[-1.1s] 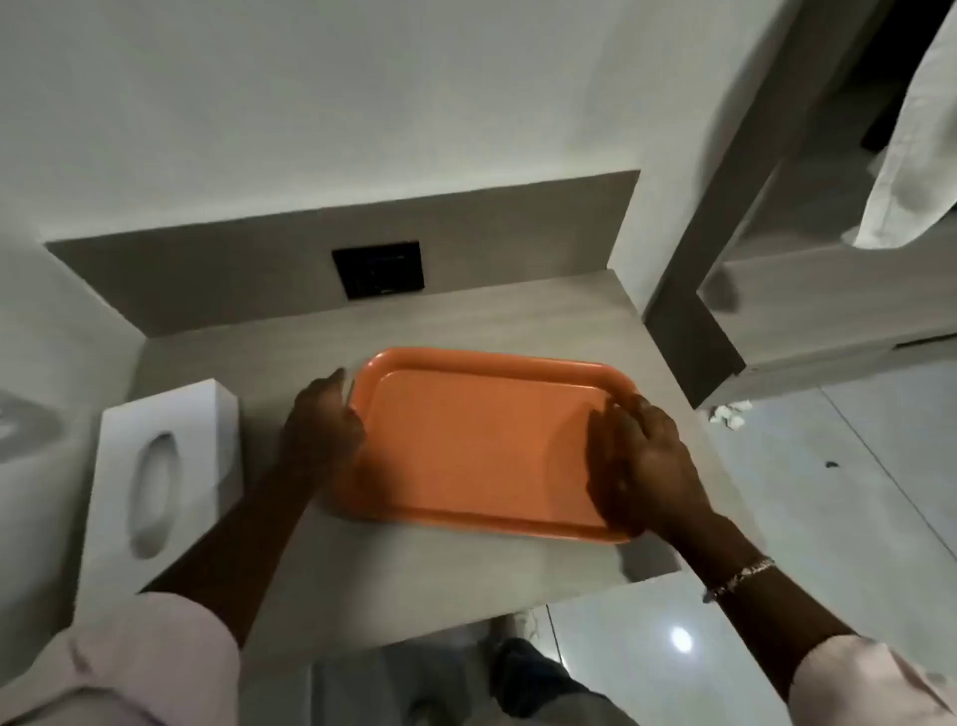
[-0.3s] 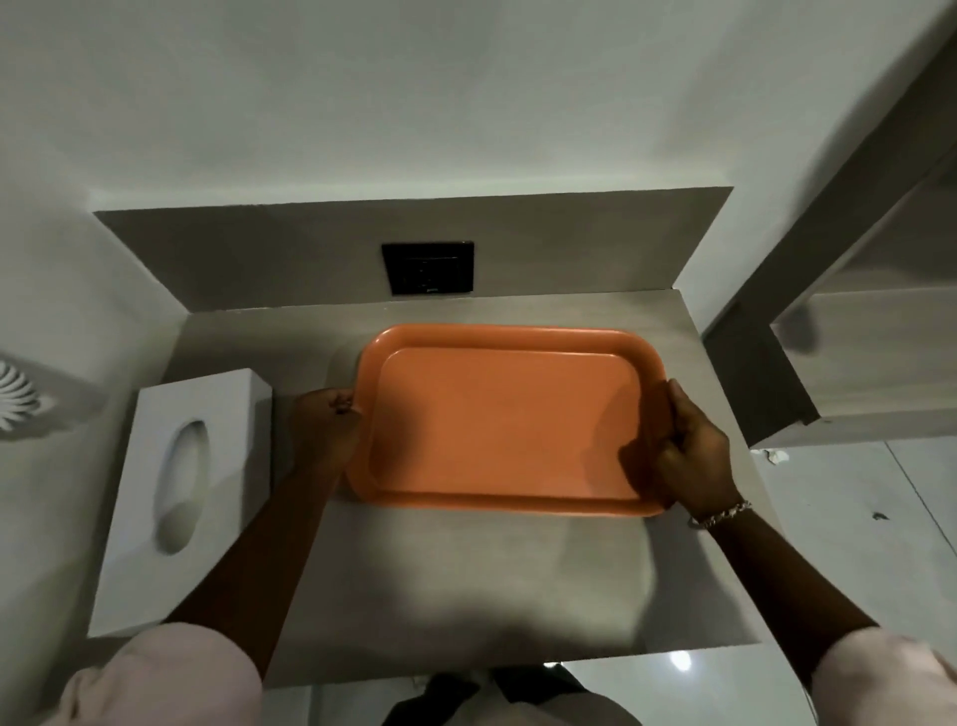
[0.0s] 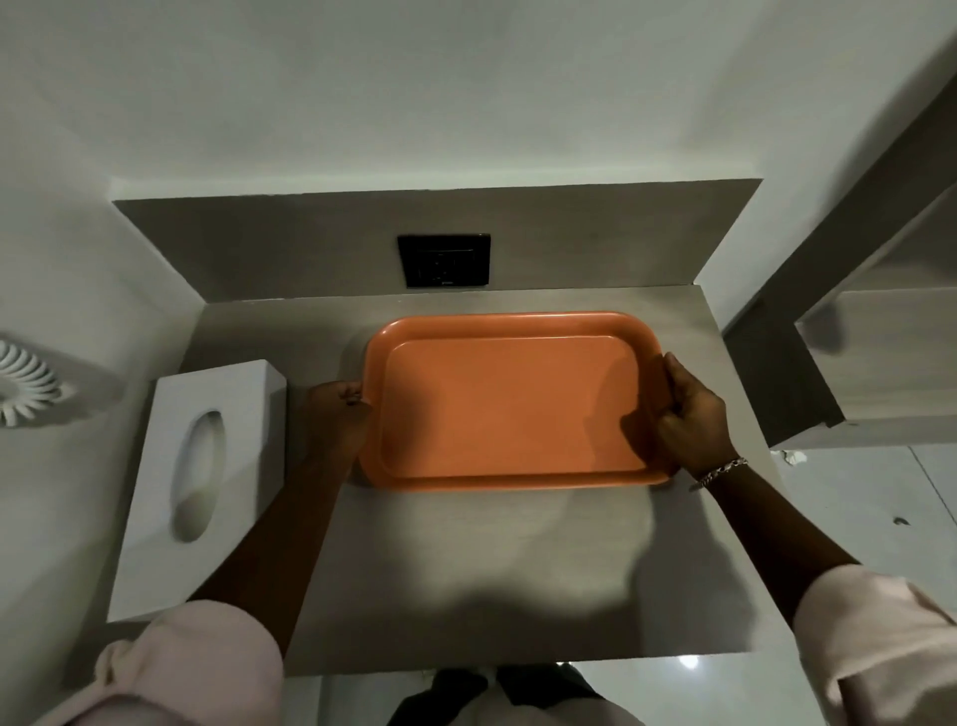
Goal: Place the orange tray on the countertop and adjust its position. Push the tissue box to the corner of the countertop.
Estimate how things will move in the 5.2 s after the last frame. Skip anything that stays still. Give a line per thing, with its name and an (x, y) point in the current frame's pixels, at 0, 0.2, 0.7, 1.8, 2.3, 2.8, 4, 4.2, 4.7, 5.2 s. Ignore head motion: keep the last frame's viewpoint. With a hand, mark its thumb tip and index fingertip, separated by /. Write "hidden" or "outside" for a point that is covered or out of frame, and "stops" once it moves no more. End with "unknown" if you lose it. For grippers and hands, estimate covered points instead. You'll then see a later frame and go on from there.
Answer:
orange plastic tray: (516, 401) (514, 402) (518, 404) (511, 357) (518, 351) stops
white tissue box: (200, 479) (200, 479) (200, 479) (200, 479) (200, 479) (199, 483) (172, 439) (175, 432) (184, 382) (181, 361)
left hand: (364, 409)/(382, 395) (361, 416)/(377, 411) (483, 515)/(463, 450) (479, 467)/(448, 405) (315, 480)/(240, 438) (275, 494)/(147, 484) (240, 546)/(175, 493) (253, 547)/(184, 488) (257, 496)/(194, 438) (247, 471)/(193, 406)
right hand: (661, 408)/(668, 355) (661, 412)/(663, 361) (524, 525)/(545, 453) (505, 475)/(535, 408) (365, 552)/(351, 467) (310, 566)/(295, 490) (250, 498)/(207, 434) (253, 499)/(198, 434) (256, 454)/(207, 383) (241, 417)/(204, 348)

